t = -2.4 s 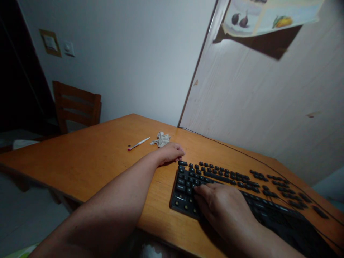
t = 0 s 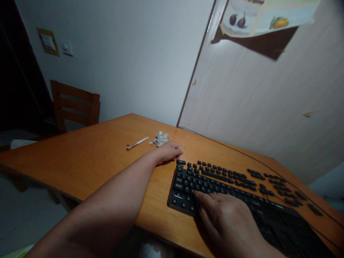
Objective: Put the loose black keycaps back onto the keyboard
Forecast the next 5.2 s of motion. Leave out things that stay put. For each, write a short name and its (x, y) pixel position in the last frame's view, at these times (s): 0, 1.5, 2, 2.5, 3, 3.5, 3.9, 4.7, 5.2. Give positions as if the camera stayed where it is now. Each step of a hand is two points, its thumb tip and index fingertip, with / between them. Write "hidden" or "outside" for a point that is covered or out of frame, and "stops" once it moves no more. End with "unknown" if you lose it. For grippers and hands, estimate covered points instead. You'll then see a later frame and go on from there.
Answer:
black keycap: (199, 163) (199, 163) (198, 162) (199, 161) (199, 160) (200, 160) (200, 160) (204, 175) (200, 191)
right hand: (205, 207)/(195, 196) (202, 162)/(203, 162) (201, 164)/(199, 162) (199, 161)/(201, 162) (202, 160)/(202, 160) (201, 160)/(201, 159) (202, 163)/(199, 161) (207, 179)/(206, 179) (206, 198)/(202, 199)

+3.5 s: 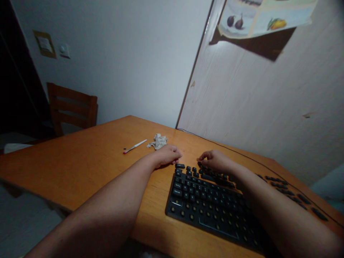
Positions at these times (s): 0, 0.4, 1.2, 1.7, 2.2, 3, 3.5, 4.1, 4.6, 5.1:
black keycap: (199, 163) (199, 163) (204, 180) (200, 197) (199, 199) (198, 199) (198, 199) (197, 197) stops
left hand: (181, 158)/(179, 160) (180, 159)/(180, 160) (182, 159)/(180, 160) (181, 158)/(179, 160) (179, 159)/(179, 161) (181, 159)/(179, 160) (180, 159)/(179, 160) (180, 154)/(178, 155) (177, 154)/(176, 154) (179, 148)/(174, 149)
right hand: (201, 163)/(200, 162) (202, 166)/(199, 164) (207, 184)/(206, 184) (207, 205)/(202, 205) (206, 206)/(202, 209) (214, 222)/(199, 198) (211, 223)/(198, 198) (211, 217)/(199, 200) (214, 216)/(198, 202) (214, 216)/(197, 203)

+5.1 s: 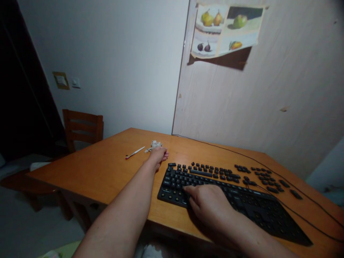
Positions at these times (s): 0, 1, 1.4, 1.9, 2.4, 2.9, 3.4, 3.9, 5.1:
black keycap: (193, 163) (193, 163) (192, 164) (194, 163) (193, 163) (193, 163) (193, 163) (193, 163) (190, 187)
right hand: (193, 197)/(183, 190) (194, 160)/(197, 162) (191, 163)/(195, 165) (193, 161)/(194, 162) (191, 162)/(193, 164) (194, 166)/(193, 164) (195, 166)/(194, 164) (195, 164)/(195, 162) (194, 192)/(194, 195)

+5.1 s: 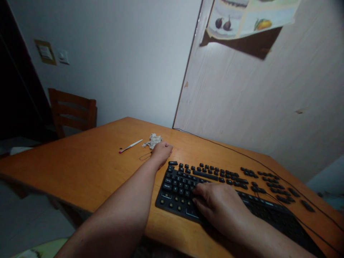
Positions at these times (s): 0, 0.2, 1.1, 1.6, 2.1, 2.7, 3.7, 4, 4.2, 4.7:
black keycap: (202, 165) (202, 165) (202, 165) (202, 165) (202, 165) (202, 165) (201, 165) (201, 164) (201, 162) (203, 189)
right hand: (199, 199)/(199, 203) (200, 199)/(200, 206) (204, 215)/(191, 197) (210, 216)/(197, 200) (207, 215)/(195, 204) (212, 182)/(206, 181) (202, 166)/(202, 163) (203, 166)/(201, 164) (203, 164)/(203, 162) (207, 194)/(205, 195)

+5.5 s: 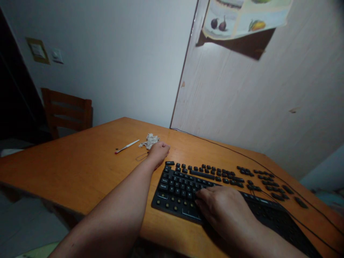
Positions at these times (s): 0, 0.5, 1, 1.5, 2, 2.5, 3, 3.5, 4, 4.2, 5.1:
black keycap: (204, 166) (204, 166) (204, 166) (204, 166) (204, 166) (204, 166) (204, 166) (204, 166) (204, 165) (204, 165) (205, 195)
right hand: (201, 200)/(204, 209) (208, 208)/(197, 198) (204, 214)/(194, 197) (205, 216)/(193, 199) (212, 220)/(198, 204) (210, 218)/(198, 207) (214, 178)/(210, 178) (206, 167)/(205, 165) (206, 168)/(203, 167) (206, 168)/(204, 168) (210, 201)/(209, 204)

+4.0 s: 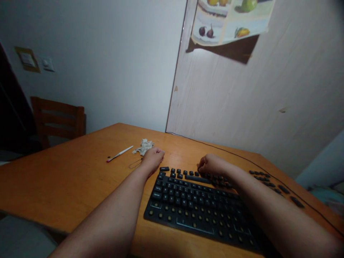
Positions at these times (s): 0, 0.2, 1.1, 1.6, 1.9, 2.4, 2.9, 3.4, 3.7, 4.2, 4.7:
black keycap: (199, 169) (199, 169) (199, 202) (197, 205) stops
right hand: (202, 172)/(200, 171) (202, 172)/(200, 171) (205, 208)/(205, 211) (204, 209)/(205, 216) (204, 207)/(206, 216) (204, 208)/(205, 218) (209, 213)/(204, 217) (208, 219)/(199, 209) (210, 224)/(197, 205) (212, 218)/(200, 210) (204, 210)/(203, 216)

